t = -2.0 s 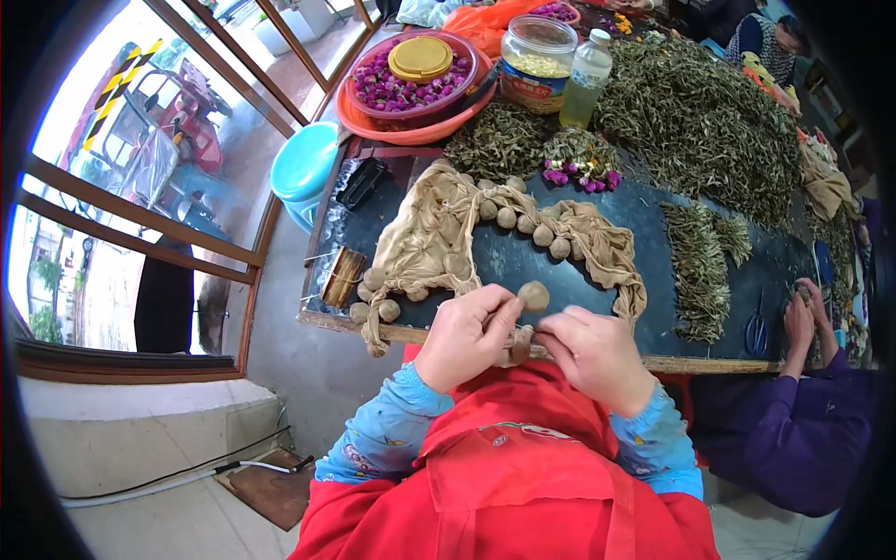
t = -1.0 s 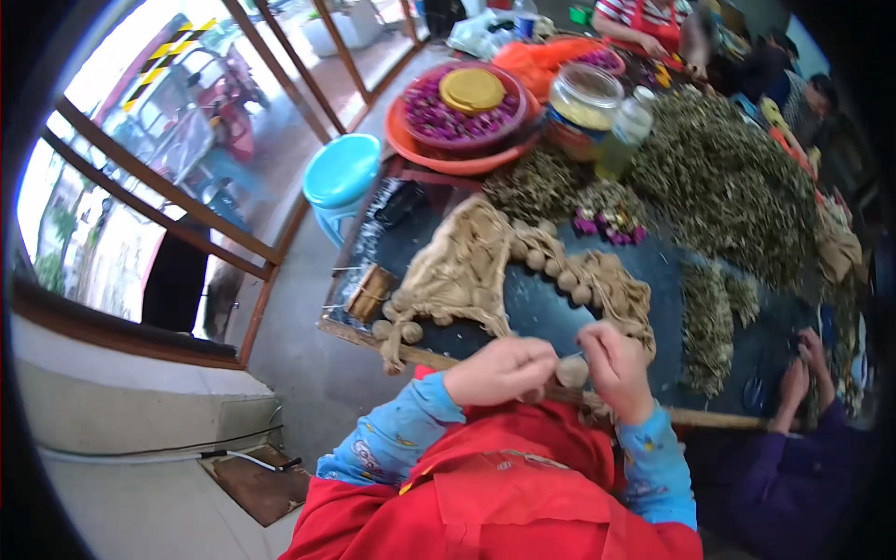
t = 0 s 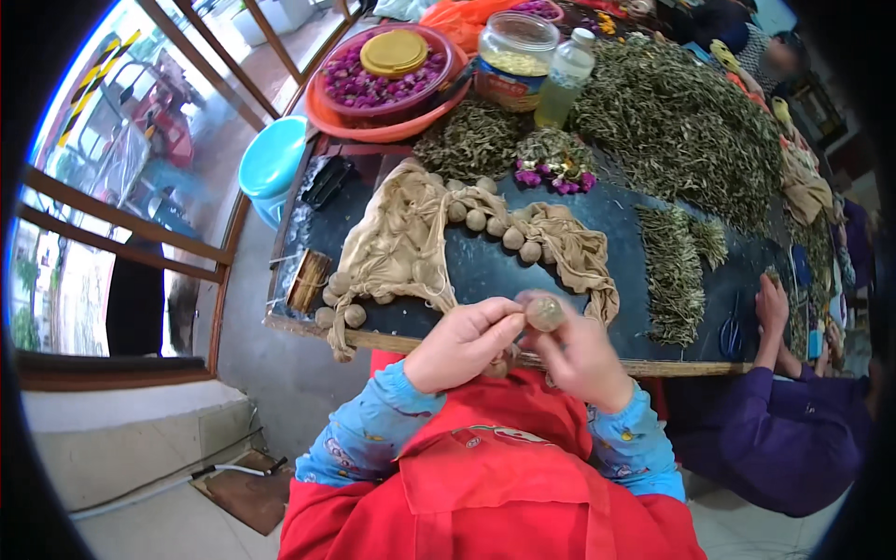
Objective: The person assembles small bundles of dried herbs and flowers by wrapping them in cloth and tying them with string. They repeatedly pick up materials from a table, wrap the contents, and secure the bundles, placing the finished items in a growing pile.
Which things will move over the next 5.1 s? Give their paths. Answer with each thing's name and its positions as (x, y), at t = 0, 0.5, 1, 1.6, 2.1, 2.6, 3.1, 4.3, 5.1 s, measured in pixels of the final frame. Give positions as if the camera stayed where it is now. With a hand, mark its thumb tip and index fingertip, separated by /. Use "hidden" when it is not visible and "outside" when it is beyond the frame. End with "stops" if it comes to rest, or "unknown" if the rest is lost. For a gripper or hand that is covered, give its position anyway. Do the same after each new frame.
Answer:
beige stocking cloth with tied balls: (417, 266) (417, 269) (429, 305) (468, 324) (501, 314) (501, 314) (482, 297) (519, 372) (474, 356)
thin white string: (572, 306) (591, 299) (609, 286) (631, 270) stops
left hand: (518, 320)/(530, 327) (502, 329)/(510, 332) (457, 262)/(470, 258) (459, 330)/(464, 307) (459, 286)/(467, 266) (458, 283)/(467, 270) (429, 242)/(434, 239) (479, 312)/(485, 304) (412, 284)/(425, 282)
right hand: (539, 330)/(529, 303) (626, 254)/(620, 262) (581, 312)/(585, 274) (553, 308)/(556, 310) (614, 314)/(608, 315) (646, 324)/(647, 323) (604, 372)/(616, 342) (663, 338)/(639, 348) (559, 400)/(538, 333)

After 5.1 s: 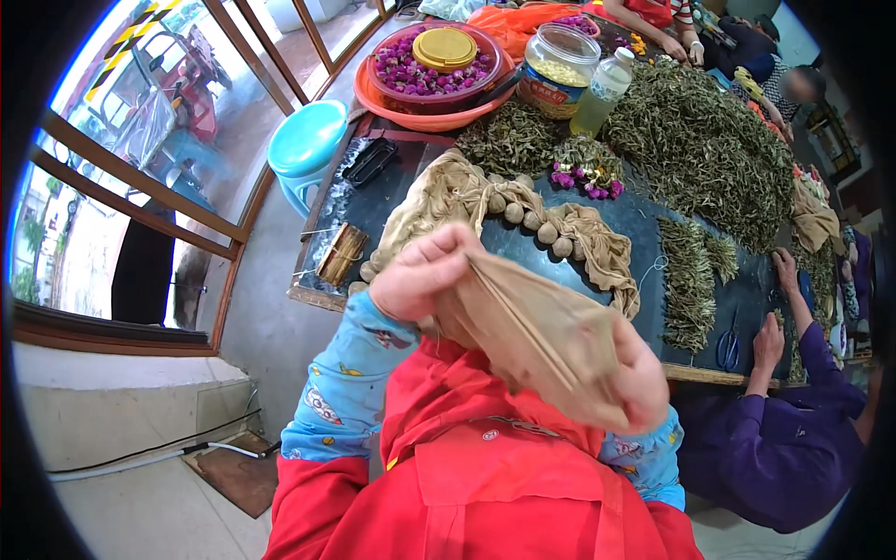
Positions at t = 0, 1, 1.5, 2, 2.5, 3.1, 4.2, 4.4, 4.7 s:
beige stocking cloth with tied balls: (518, 329) (506, 271) (502, 276) (518, 265) (510, 265) (514, 262) (499, 263) stops
small herb bundle with purple flower: hidden hidden hidden hidden (601, 181) (616, 187) (529, 320) (531, 312) (530, 311)
left hand: (463, 257)/(472, 258) (587, 312)/(607, 287) (492, 322)/(491, 308) (500, 321)/(504, 294) (490, 312)/(497, 301) (493, 307)/(499, 298) (518, 321)/(518, 295) (516, 314)/(518, 291) (516, 324)/(522, 287)
right hand: (598, 372)/(576, 312) (538, 405)/(539, 384) (528, 311)/(526, 290) (619, 197)/(616, 193) (602, 195)/(608, 178) (617, 196)/(630, 184) (542, 339)/(556, 291) (546, 327)/(550, 311) (538, 330)/(540, 314)

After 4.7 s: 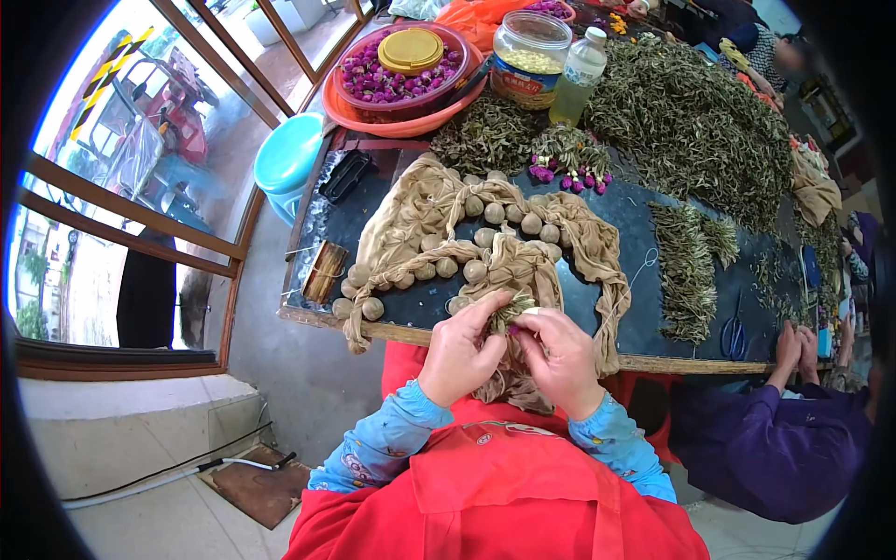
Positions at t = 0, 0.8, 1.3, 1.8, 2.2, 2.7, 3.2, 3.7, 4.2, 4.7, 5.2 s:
beige stocking cloth with tied balls: (482, 266) (482, 266) (482, 266) (482, 266) (482, 266) (462, 249) (441, 273) (441, 276) (434, 270) (431, 280) (430, 277)
small herb bundle with purple flower: (512, 316) (519, 332) (532, 351) (502, 372) (518, 302) hidden hidden hidden hidden hidden hidden
left hand: (499, 331)/(502, 292) (505, 354)/(531, 324) (513, 321)/(527, 329) (526, 382)/(538, 359) (482, 341)/(486, 329) (530, 264)/(547, 236) (491, 371)/(495, 343) (455, 277)/(496, 290) (441, 300)/(477, 306) (500, 370)/(513, 362) (480, 364)/(499, 352)
right hand: (522, 336)/(521, 320) (524, 345)/(529, 297) (539, 353)/(537, 349) (518, 379)/(508, 351) (519, 302)/(512, 292) (510, 306)/(519, 294) (493, 322)/(506, 292) (484, 322)/(479, 303) (469, 324)/(468, 314) (531, 357)/(515, 320) (461, 372)/(441, 340)

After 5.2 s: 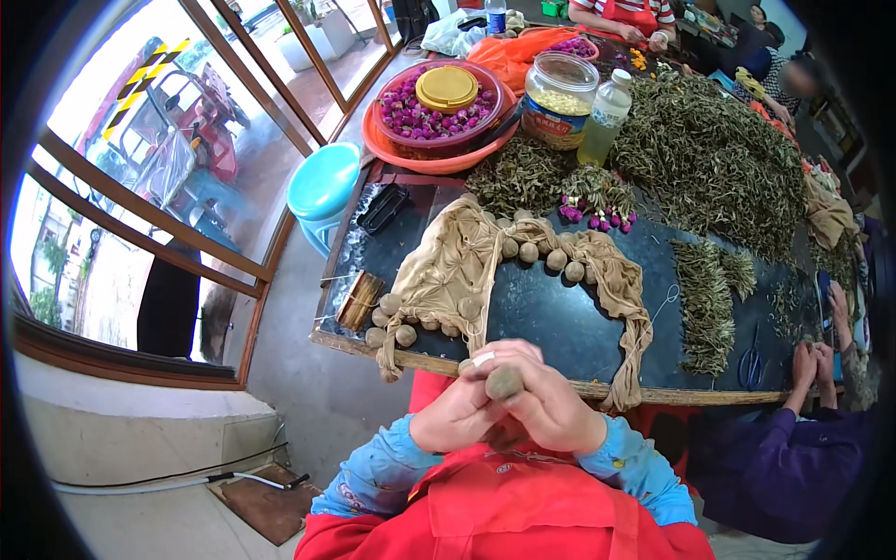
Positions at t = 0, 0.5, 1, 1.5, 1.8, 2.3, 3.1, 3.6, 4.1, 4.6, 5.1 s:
beige stocking cloth with tied balls: (469, 311) (468, 308) (467, 308) (469, 317) (462, 320) (459, 322) (457, 323) (457, 324) (459, 338) stops
left hand: (512, 394)/(531, 384) (522, 392)/(531, 345) (519, 386)/(524, 339) (523, 414)/(525, 404) (519, 412)/(522, 413) (511, 400)/(505, 401) (489, 406)/(489, 418) (500, 432)/(500, 432) (511, 407)/(521, 422) (514, 394)/(527, 414) (513, 389)/(532, 407)
right hand: (498, 401)/(479, 370) (512, 393)/(499, 386) (508, 391)/(504, 362) (532, 422)/(527, 389) (533, 428)/(529, 398) (529, 413)/(528, 382) (498, 425)/(496, 402) (509, 412)/(511, 408) (519, 403)/(511, 409) (520, 395)/(508, 412) (534, 387)/(519, 406)

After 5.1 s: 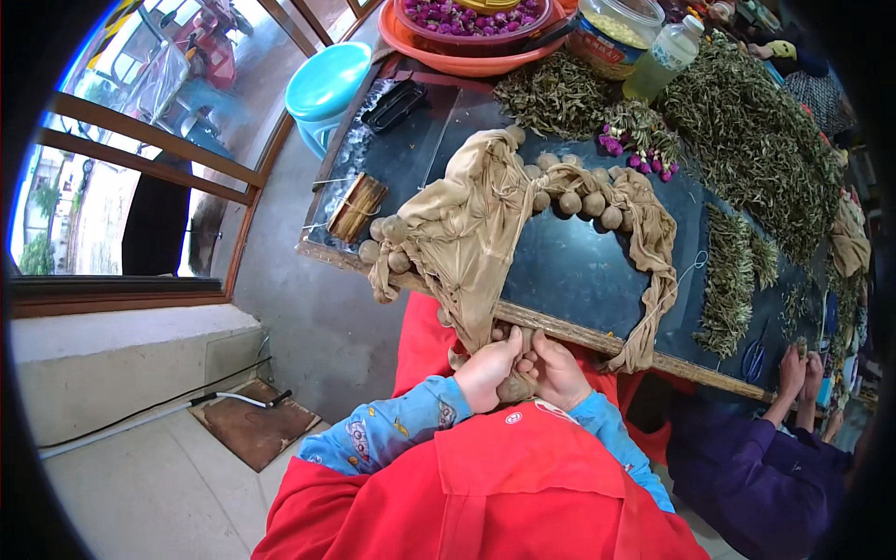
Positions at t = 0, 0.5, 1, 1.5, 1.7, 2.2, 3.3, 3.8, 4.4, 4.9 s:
beige stocking cloth with tied balls: (469, 263) (471, 258) (470, 262) (467, 261) (469, 260) (471, 259) (474, 263) (474, 257) (479, 252) (477, 245)
left hand: (518, 327)/(535, 350) (521, 330)/(534, 355) (517, 336)/(534, 361) (520, 337)/(534, 354) (518, 338)/(531, 354) (525, 369)/(518, 379) (526, 396)/(520, 383) (527, 380)/(530, 371) (543, 373)/(539, 371) (553, 350)/(544, 349)
right hand: (541, 328)/(522, 347) (542, 331)/(523, 352) (539, 340)/(521, 359) (532, 341)/(515, 346) (538, 339)/(516, 345) (523, 378)/(526, 348) (595, 374)/(556, 368) (588, 358)/(556, 350) (602, 352)/(563, 352) (615, 322)/(564, 330)

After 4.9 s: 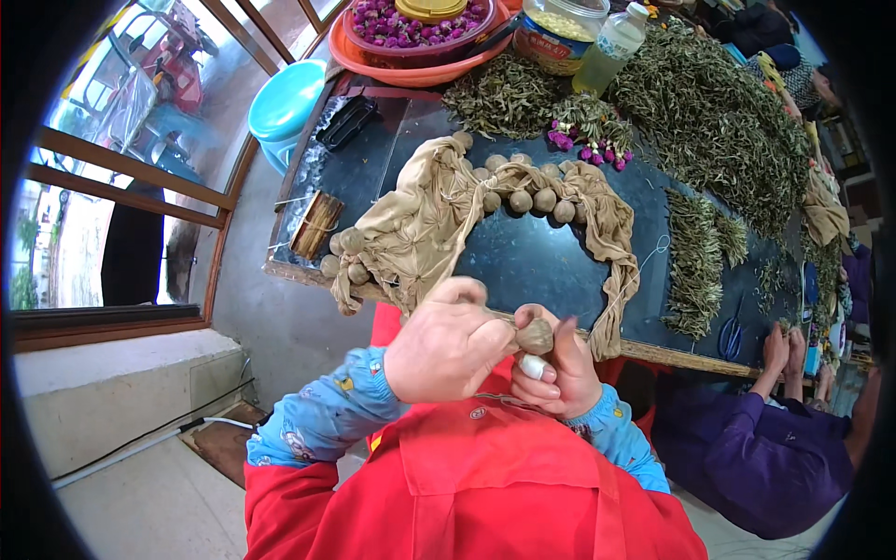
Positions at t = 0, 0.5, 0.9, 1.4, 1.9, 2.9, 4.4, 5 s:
beige stocking cloth with tied balls: (424, 249) (434, 248) (446, 247) (460, 204) (429, 225) (423, 226) (429, 230) (448, 229)
thin white string: (654, 252) (654, 252) (654, 252) (653, 248) (534, 295) (552, 295) (576, 306) (628, 263)
left hand: (510, 344)/(498, 343) (508, 333)/(496, 362) (496, 317)/(507, 337) (495, 234)/(501, 246) (519, 252)/(518, 265) (539, 266)/(531, 270) (548, 314)/(537, 325) (395, 204)/(383, 194)
right hand: (569, 311)/(519, 323) (573, 306)/(520, 332) (495, 313)/(506, 293) (649, 251)/(653, 253) (549, 310)/(554, 293) (545, 334)/(534, 329) (635, 266)/(622, 285) (629, 284)/(639, 264)

